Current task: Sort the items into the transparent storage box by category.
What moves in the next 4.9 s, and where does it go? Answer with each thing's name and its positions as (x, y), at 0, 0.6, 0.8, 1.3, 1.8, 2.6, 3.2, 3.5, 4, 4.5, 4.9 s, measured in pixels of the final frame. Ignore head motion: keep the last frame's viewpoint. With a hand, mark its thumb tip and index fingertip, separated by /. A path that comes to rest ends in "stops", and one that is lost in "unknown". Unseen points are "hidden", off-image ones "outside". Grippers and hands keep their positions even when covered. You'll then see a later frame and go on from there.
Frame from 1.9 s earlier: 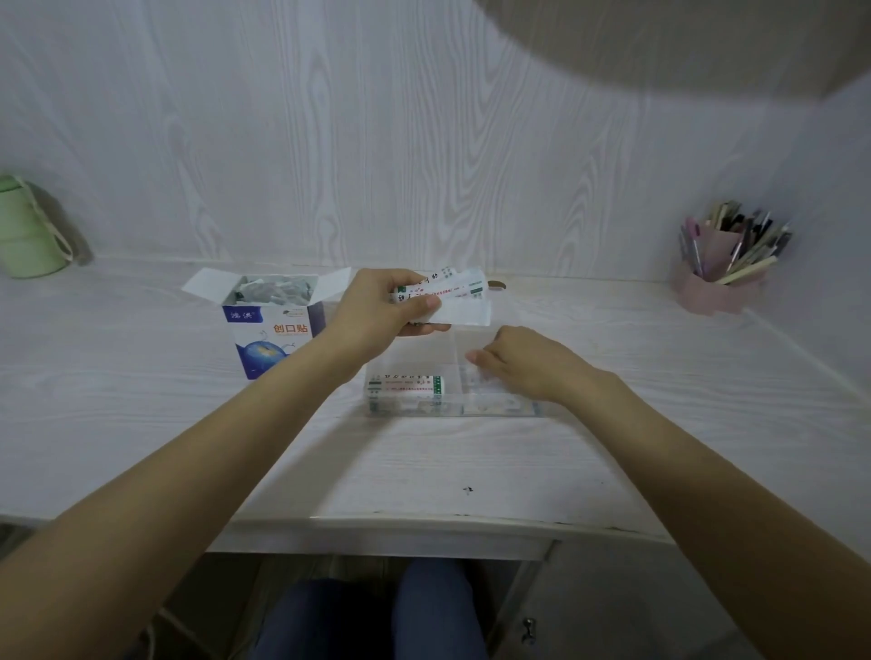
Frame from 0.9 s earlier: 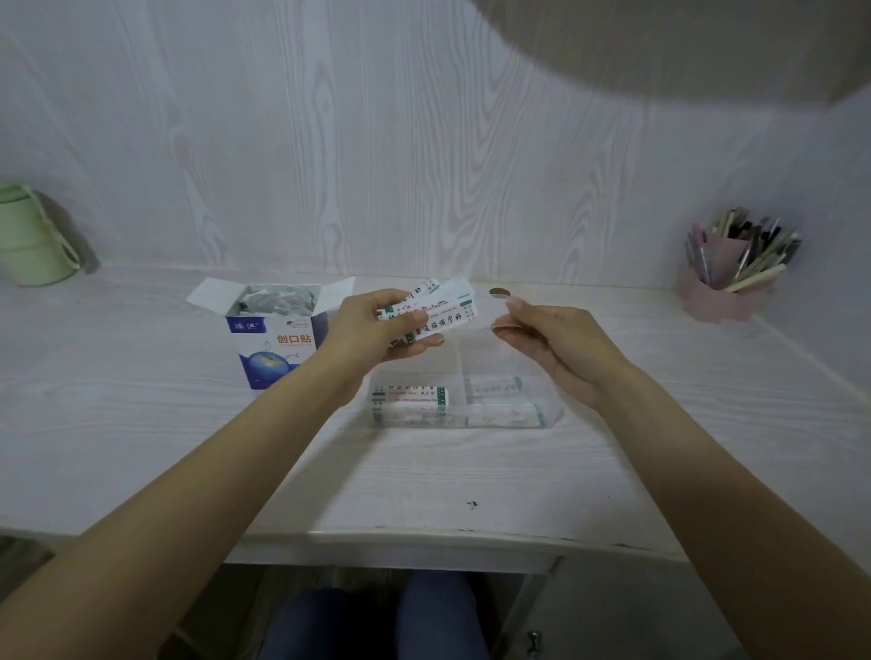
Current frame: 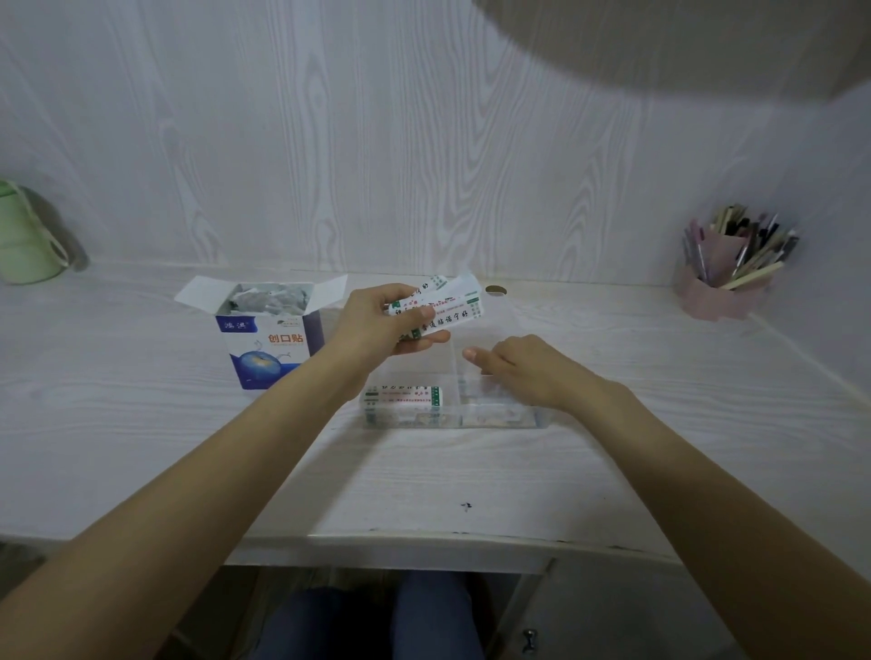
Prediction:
bunch of wrapped bandages: (438, 303) (437, 309) (429, 301) (426, 300) (437, 302) (423, 301) (436, 311) (440, 307) (435, 309) (443, 318) (440, 329)
wrapped bandage: (442, 312) (458, 339) (490, 326) (482, 382) (490, 387) hidden hidden hidden hidden hidden hidden
wrapped bandage: hidden hidden (422, 314) (420, 315) (444, 331) (483, 384) hidden hidden hidden hidden hidden
wrapped bandage: hidden hidden hidden hidden hidden hidden (452, 329) (464, 326) (467, 315) (466, 342) (464, 358)
left hand: (434, 311)/(437, 306) (437, 315)/(443, 315) (421, 307)/(424, 303) (418, 307)/(417, 297) (442, 321)/(442, 307) (418, 308)/(420, 298) (445, 330)/(443, 315) (443, 310)/(453, 315) (439, 323)/(447, 316) (443, 315)/(453, 324) (447, 337)/(447, 323)
right hand: (463, 347)/(507, 383) (476, 333)/(483, 310) (504, 323)/(505, 314) (475, 360)/(509, 379) (451, 330)/(471, 291) (481, 353)/(519, 370) (474, 315)/(473, 300) (481, 316)/(484, 308) (489, 296)/(492, 295) (470, 338)/(480, 326) (469, 357)/(468, 296)

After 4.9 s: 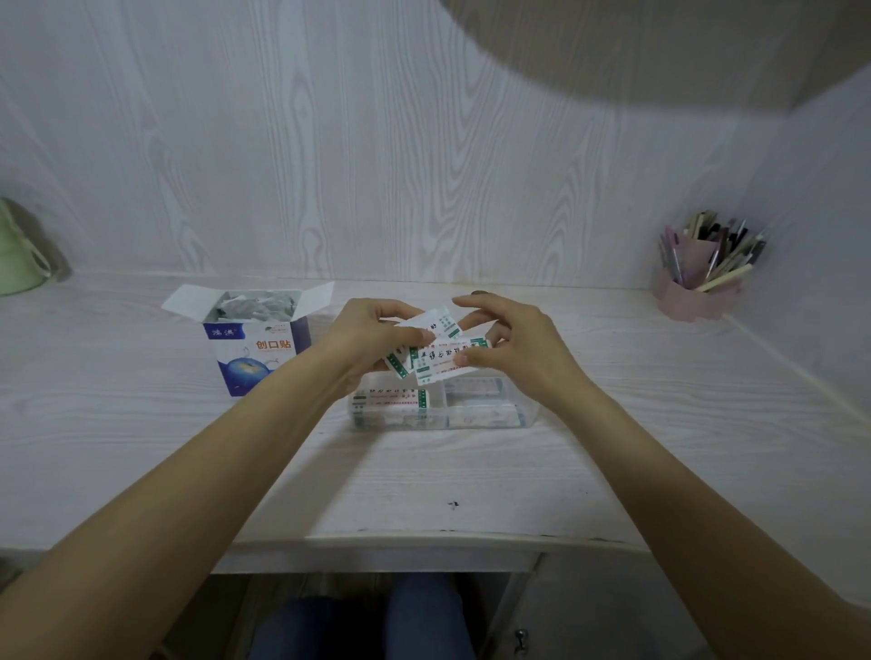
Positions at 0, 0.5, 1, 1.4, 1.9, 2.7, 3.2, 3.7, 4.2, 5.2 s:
bunch of wrapped bandages: (426, 332) (432, 331) (435, 310) (420, 307) (423, 311) (451, 313) (475, 366) hidden hidden hidden
wrapped bandage: (449, 359) (446, 350) (462, 342) (482, 359) (473, 381) (477, 384) hidden hidden hidden hidden
left hand: (433, 340)/(433, 326) (434, 335)/(435, 328) (432, 317)/(435, 314) (415, 315)/(418, 309) (418, 318)/(421, 313) (433, 320)/(437, 313) (442, 335)/(463, 334) (452, 361)/(460, 371) (327, 281)/(341, 267) (231, 308)/(232, 296)
right hand: (455, 359)/(452, 300) (462, 341)/(475, 313) (465, 344)/(466, 332) (485, 354)/(480, 348) (484, 366)/(473, 372) (483, 285)/(471, 320) (491, 356)/(485, 353) (474, 361)/(505, 378) (387, 296)/(385, 311) (264, 284)/(260, 273)

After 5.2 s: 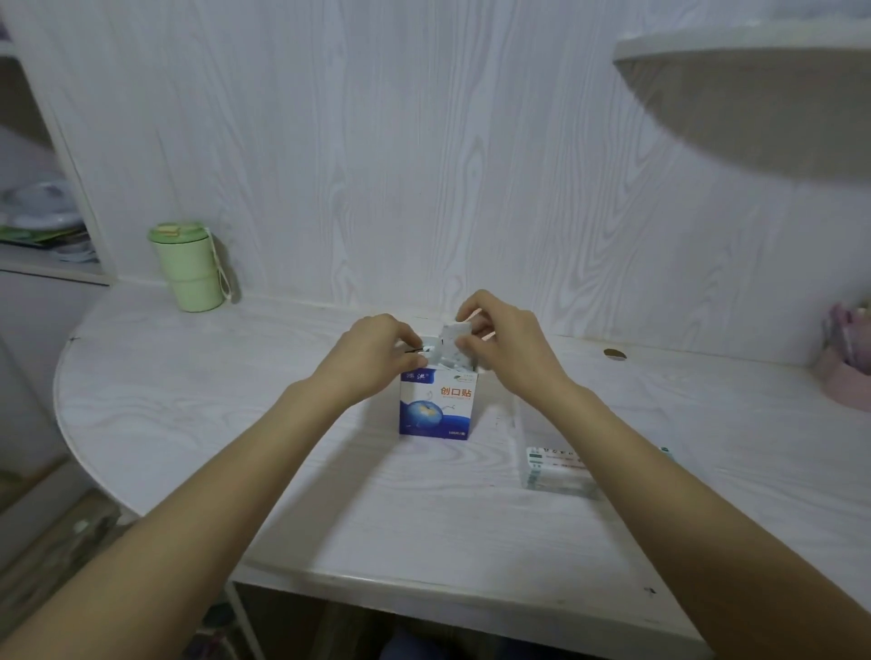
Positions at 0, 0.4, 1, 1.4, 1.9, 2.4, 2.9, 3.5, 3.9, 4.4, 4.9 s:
bunch of wrapped bandages: (456, 344) (456, 346) (476, 297) (539, 298) (583, 353) (607, 367) (605, 362) (614, 366) (607, 365) (609, 359) (612, 359)
wrapped bandage: hidden hidden hidden hidden (621, 383) (665, 397) (669, 429) (649, 453) (662, 458) stops
left hand: (423, 353)/(418, 339) (434, 345)/(431, 327) (468, 308)/(463, 298) (533, 300)/(542, 314) (596, 381)/(586, 361) (621, 386)/(612, 381) (612, 377)/(605, 365) (618, 379)/(619, 373) (617, 384)/(608, 369) (620, 366)/(605, 355) (632, 381)/(624, 357)
right hand: (458, 334)/(458, 324) (460, 329)/(457, 332) (495, 282)/(495, 283) (550, 295)/(551, 283) (620, 373)/(622, 371) (667, 384)/(663, 379) (666, 428)/(656, 416) (643, 431)/(626, 438) (650, 392)/(643, 385) (647, 383)/(647, 369) (658, 384)/(657, 369)

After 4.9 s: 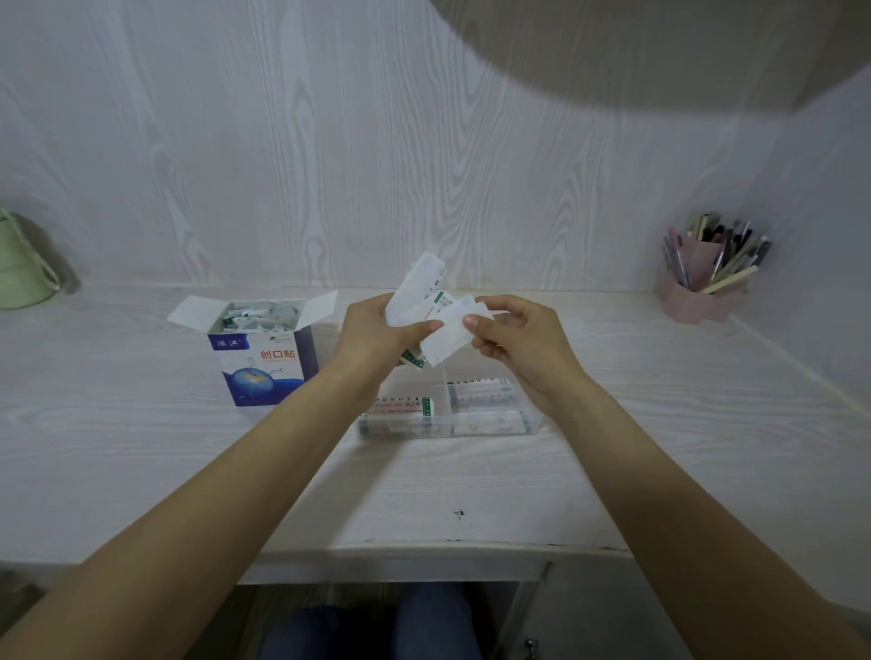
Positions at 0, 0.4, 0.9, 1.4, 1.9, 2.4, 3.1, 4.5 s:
wrapped bandage: (453, 335) (455, 334) (473, 322) (476, 374) (475, 389) (481, 388) hidden hidden
wrapped bandage: hidden hidden (439, 307) (434, 311) (434, 313) (437, 319) (475, 381) hidden
wrapped bandage: hidden hidden hidden hidden hidden hidden (420, 327) (474, 386)
left hand: (441, 321)/(429, 297) (446, 328)/(431, 298) (425, 321)/(408, 296) (418, 322)/(408, 295) (420, 323)/(408, 297) (424, 327)/(413, 303) (419, 314)/(418, 300) (410, 310)/(415, 305)
right hand: (465, 320)/(467, 305) (462, 322)/(467, 313) (497, 304)/(490, 316) (488, 369)/(476, 362) (484, 372)/(470, 378) (457, 303)/(452, 305) (493, 369)/(483, 371) (485, 373)/(489, 373)

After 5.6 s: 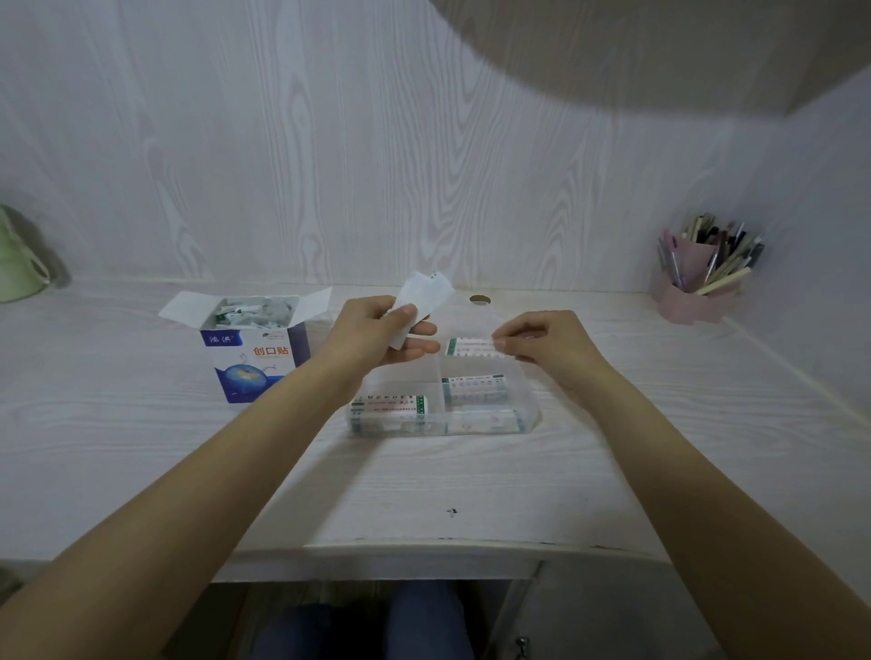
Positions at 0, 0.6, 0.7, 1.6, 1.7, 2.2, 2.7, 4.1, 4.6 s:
bunch of wrapped bandages: (419, 302) (421, 304) (419, 302) (417, 303) (418, 304) (429, 305) (418, 307) (471, 378) (470, 381)
wrapped bandage: (475, 347) (467, 387) (472, 388) hidden hidden hidden hidden hidden hidden
wrapped bandage: hidden (437, 313) (440, 317) (468, 385) (468, 391) (474, 387) hidden hidden hidden
wrapped bandage: hidden hidden hidden (424, 308) (424, 309) (451, 327) (470, 383) hidden hidden
left hand: (410, 306)/(423, 313) (417, 320)/(421, 312) (423, 323)/(425, 312) (410, 308)/(422, 311) (409, 307)/(423, 311) (438, 320)/(446, 320) (418, 309)/(432, 319) (461, 351)/(452, 372) (364, 288)/(375, 287)
right hand: (497, 346)/(496, 339) (472, 366)/(475, 378) (460, 342)/(459, 345) (477, 363)/(489, 385) (465, 359)/(500, 387) (464, 319)/(461, 307) (496, 365)/(489, 370) (483, 375)/(497, 370) (424, 306)/(418, 311)

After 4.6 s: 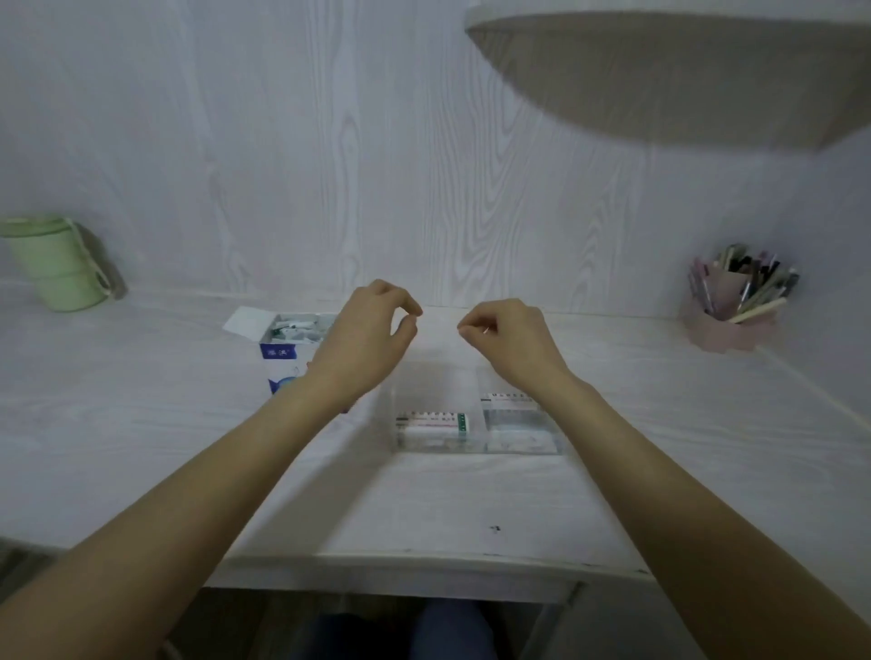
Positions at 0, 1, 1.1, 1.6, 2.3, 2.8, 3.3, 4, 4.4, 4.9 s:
bunch of wrapped bandages: hidden (312, 322) (314, 323) (346, 259) (466, 328) (477, 337) (508, 355) (513, 385) (508, 395) (503, 396)
left hand: (410, 307)/(419, 306) (293, 331)/(287, 346) (293, 331)/(284, 349) (345, 270)/(357, 259) (470, 335)/(475, 337) (473, 335)/(480, 339) (487, 355)/(483, 376) (478, 361)/(489, 358) (498, 390)/(494, 382) (497, 384)/(494, 378)
right hand: (464, 326)/(458, 330) (318, 312)/(316, 309) (321, 323)/(311, 314) (358, 259)/(350, 251) (486, 335)/(492, 321) (499, 358)/(508, 315) (530, 320)/(507, 351) (527, 377)/(520, 370) (522, 388)/(516, 387) (513, 389)/(511, 384)

